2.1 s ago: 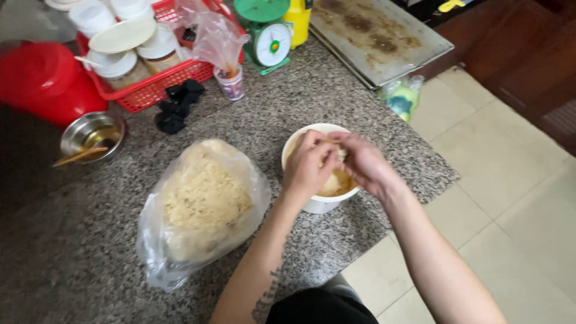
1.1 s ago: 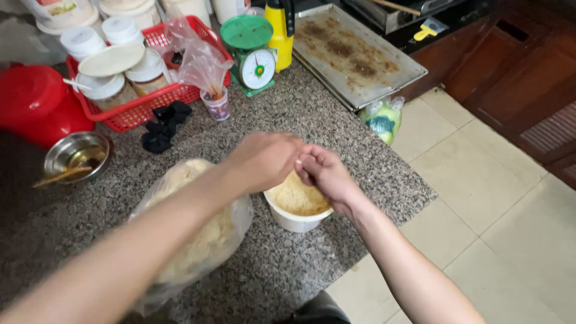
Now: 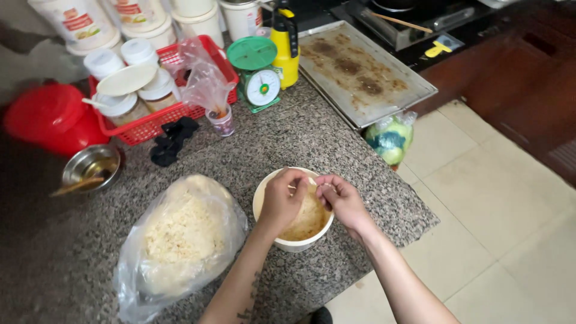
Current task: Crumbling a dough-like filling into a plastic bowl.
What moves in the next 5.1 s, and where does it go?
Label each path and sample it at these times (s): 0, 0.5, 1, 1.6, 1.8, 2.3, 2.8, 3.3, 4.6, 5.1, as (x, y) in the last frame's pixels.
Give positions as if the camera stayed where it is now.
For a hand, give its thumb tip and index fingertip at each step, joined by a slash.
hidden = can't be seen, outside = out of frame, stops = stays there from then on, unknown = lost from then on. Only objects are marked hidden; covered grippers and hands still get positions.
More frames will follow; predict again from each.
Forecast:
left hand: (306, 182)/(307, 181) (307, 190)/(306, 190) (296, 185)/(298, 185) (297, 180)/(296, 180) (308, 186)/(310, 186) (302, 187)/(305, 187) (285, 174)/(290, 175) (310, 188)/(309, 183) (291, 181)/(293, 179) (287, 189)/(288, 182)
right hand: (323, 187)/(315, 181) (312, 192)/(311, 194) (325, 188)/(320, 189) (323, 185)/(320, 185) (316, 188)/(313, 185) (309, 189)/(308, 185) (321, 183)/(319, 184) (312, 187)/(310, 186) (323, 182)/(320, 183) (304, 187)/(312, 175)

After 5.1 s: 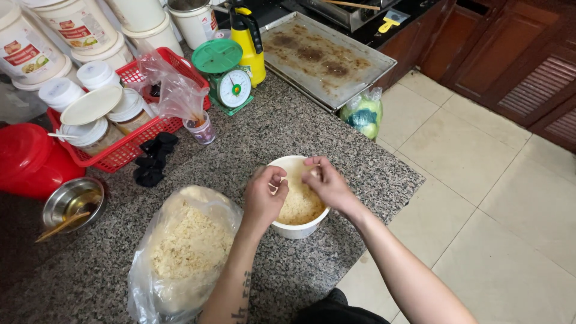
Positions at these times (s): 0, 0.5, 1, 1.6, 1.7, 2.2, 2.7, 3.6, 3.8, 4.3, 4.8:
small pale clump of stringy filling: (313, 172) (300, 178) (303, 174) (304, 172) (299, 174) (301, 174) (300, 173) (300, 173) (295, 174) stops
left hand: (283, 184)/(282, 177) (296, 181)/(297, 177) (281, 174)/(283, 163) (281, 173)/(283, 174) (292, 177)/(289, 174) (292, 178)/(291, 176) (296, 177)/(293, 173) (281, 175)/(283, 176) (291, 178)/(292, 177) (294, 180)/(293, 173) (294, 180)/(294, 178)
right hand: (299, 177)/(303, 164) (302, 179)/(296, 171) (303, 175)/(301, 176) (307, 170)/(304, 174) (302, 171)/(300, 176) (304, 170)/(301, 175) (303, 166)/(301, 177) (302, 171)/(299, 178) (298, 173)/(296, 179) (299, 174)/(298, 182) (301, 167)/(299, 190)

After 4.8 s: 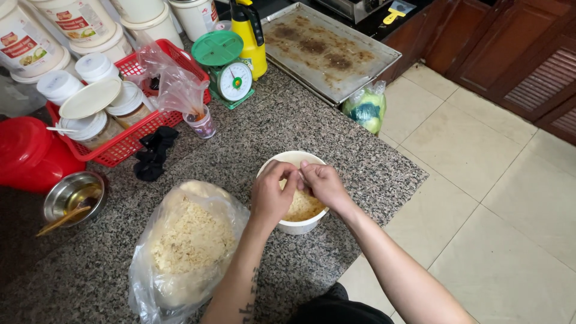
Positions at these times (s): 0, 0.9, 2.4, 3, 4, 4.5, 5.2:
small pale clump of stringy filling: (300, 172) (305, 169) (315, 169) (310, 174) (297, 170) (304, 169) (309, 166)
left hand: (296, 174)/(296, 172) (284, 167)/(284, 169) (285, 173)/(285, 171) (285, 169)/(287, 168) (286, 170)/(289, 168) (286, 175)/(286, 175) (280, 173)/(280, 173)
right hand: (303, 161)/(300, 184) (310, 160)/(305, 178) (303, 171)/(305, 161) (306, 172)/(300, 158) (299, 172)/(296, 172) (300, 171)/(298, 169) (307, 168)/(304, 167)

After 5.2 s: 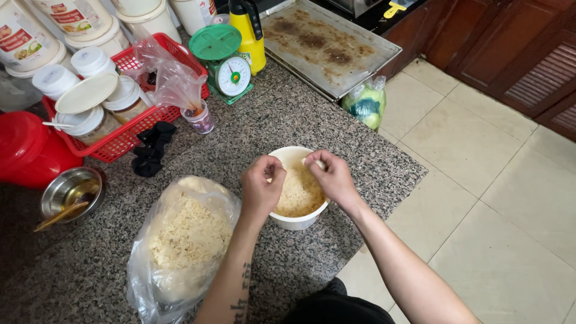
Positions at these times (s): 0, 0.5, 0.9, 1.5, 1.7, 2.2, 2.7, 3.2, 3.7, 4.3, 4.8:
small pale clump of stringy filling: (310, 163) (309, 163) (298, 166) (302, 163) (298, 167) (307, 165) (311, 168) (299, 172) (300, 167) (297, 169) (295, 166)
left hand: (280, 169)/(280, 169) (282, 165)/(283, 164) (290, 168)/(290, 169) (286, 167)/(285, 166) (293, 172)/(293, 172) (285, 173)/(284, 172) (278, 174)/(279, 171) (293, 173)/(292, 173) (282, 168)/(283, 166) (292, 173)/(291, 172) (289, 171)/(291, 170)
right hand: (308, 165)/(304, 164) (305, 162)/(303, 164) (297, 168)/(296, 168) (304, 165)/(300, 165) (300, 169)/(298, 170) (305, 168)/(302, 166) (301, 176)/(302, 162) (303, 173)/(295, 155) (300, 169)/(299, 170) (297, 172)/(297, 170) (297, 174)/(297, 172)

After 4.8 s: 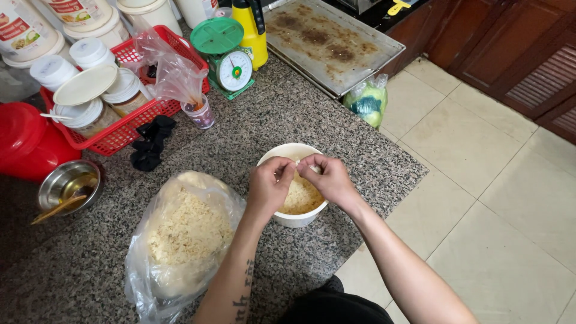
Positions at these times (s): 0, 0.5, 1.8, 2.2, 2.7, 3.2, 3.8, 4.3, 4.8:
left hand: (291, 168)/(293, 167) (291, 169)/(291, 167) (290, 170)/(291, 171) (279, 165)/(280, 166) (287, 174)/(286, 163) (283, 165)/(284, 165) (286, 167)/(289, 166) (282, 163)/(283, 163) (294, 169)/(293, 167)
right hand: (300, 171)/(299, 170) (306, 170)/(303, 168) (298, 172)/(298, 169) (307, 165)/(305, 166) (308, 169)/(304, 150) (308, 168)/(300, 152) (302, 170)/(297, 170) (309, 163)/(304, 165) (300, 166)/(298, 169)

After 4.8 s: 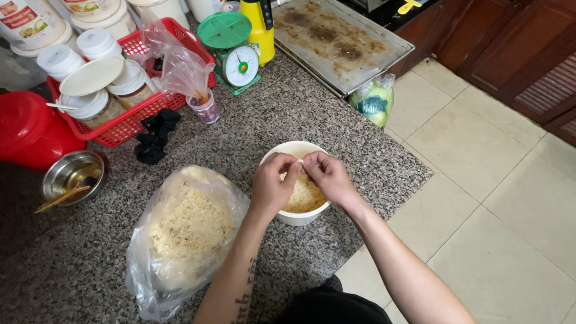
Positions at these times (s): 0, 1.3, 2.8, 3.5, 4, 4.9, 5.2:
small pale clump of stringy filling: (301, 162) (316, 156) (302, 166) (319, 163) (327, 168) (320, 153) (299, 156)
left hand: (297, 166)/(296, 164) (275, 161)/(275, 159) (293, 166)/(293, 164) (315, 171)/(314, 170) (322, 171)/(320, 170) (291, 157)/(293, 158) (289, 158)/(292, 160)
right hand: (304, 163)/(301, 166) (317, 158)/(312, 157) (310, 165)/(304, 154) (323, 164)/(319, 166) (332, 169)/(327, 170) (325, 156)/(320, 157) (307, 162)/(303, 156)

